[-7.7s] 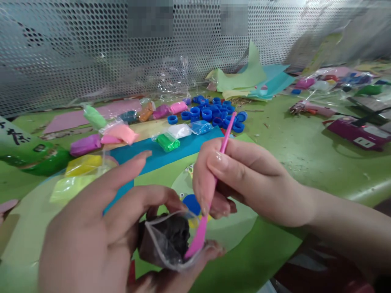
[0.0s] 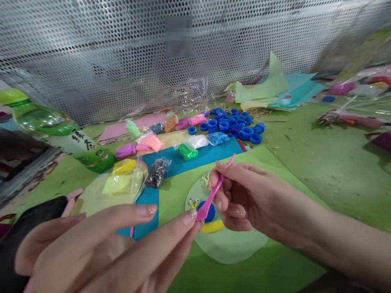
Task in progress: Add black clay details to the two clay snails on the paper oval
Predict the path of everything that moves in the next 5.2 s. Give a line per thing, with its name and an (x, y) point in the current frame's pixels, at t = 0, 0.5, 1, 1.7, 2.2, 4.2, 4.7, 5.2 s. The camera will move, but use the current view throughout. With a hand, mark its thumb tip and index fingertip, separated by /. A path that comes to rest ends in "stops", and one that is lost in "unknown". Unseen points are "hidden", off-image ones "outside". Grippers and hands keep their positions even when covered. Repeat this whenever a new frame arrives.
pink plastic sculpting tool: (215, 189) (219, 180) (269, 155) (239, 187) (238, 167) (239, 154) (229, 163) (220, 168)
right hand: (211, 161)/(215, 188) (215, 157)/(225, 181) (236, 148)/(240, 189) (192, 221)/(232, 215) (197, 235)/(240, 201) (209, 229)/(233, 190) (207, 234)/(226, 192) (208, 222)/(224, 185)

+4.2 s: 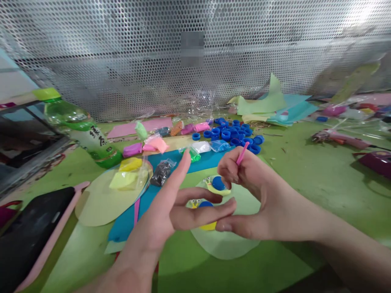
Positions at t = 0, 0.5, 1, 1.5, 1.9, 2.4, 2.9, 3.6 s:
pink plastic sculpting tool: (241, 157) (232, 164) (224, 169) (229, 165) (230, 169) (234, 160) (231, 166) (233, 165)
tiny piece of black clay: hidden hidden hidden (232, 215) (222, 221) (219, 210) (215, 214) (220, 221)
right hand: (213, 217)/(235, 185) (211, 222)/(229, 188) (211, 214)/(227, 182) (216, 231)/(224, 189) (228, 236)/(231, 194) (220, 206)/(236, 189) (216, 203)/(229, 187) (217, 221)/(229, 188)

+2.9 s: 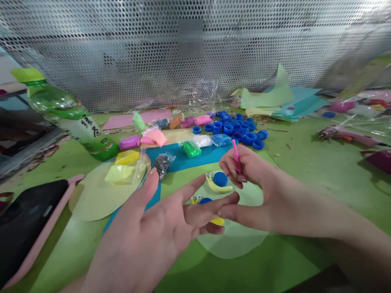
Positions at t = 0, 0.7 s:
tiny piece of black clay: (219, 213) (225, 221)
right hand: (219, 201)/(235, 183) (221, 220)/(235, 185)

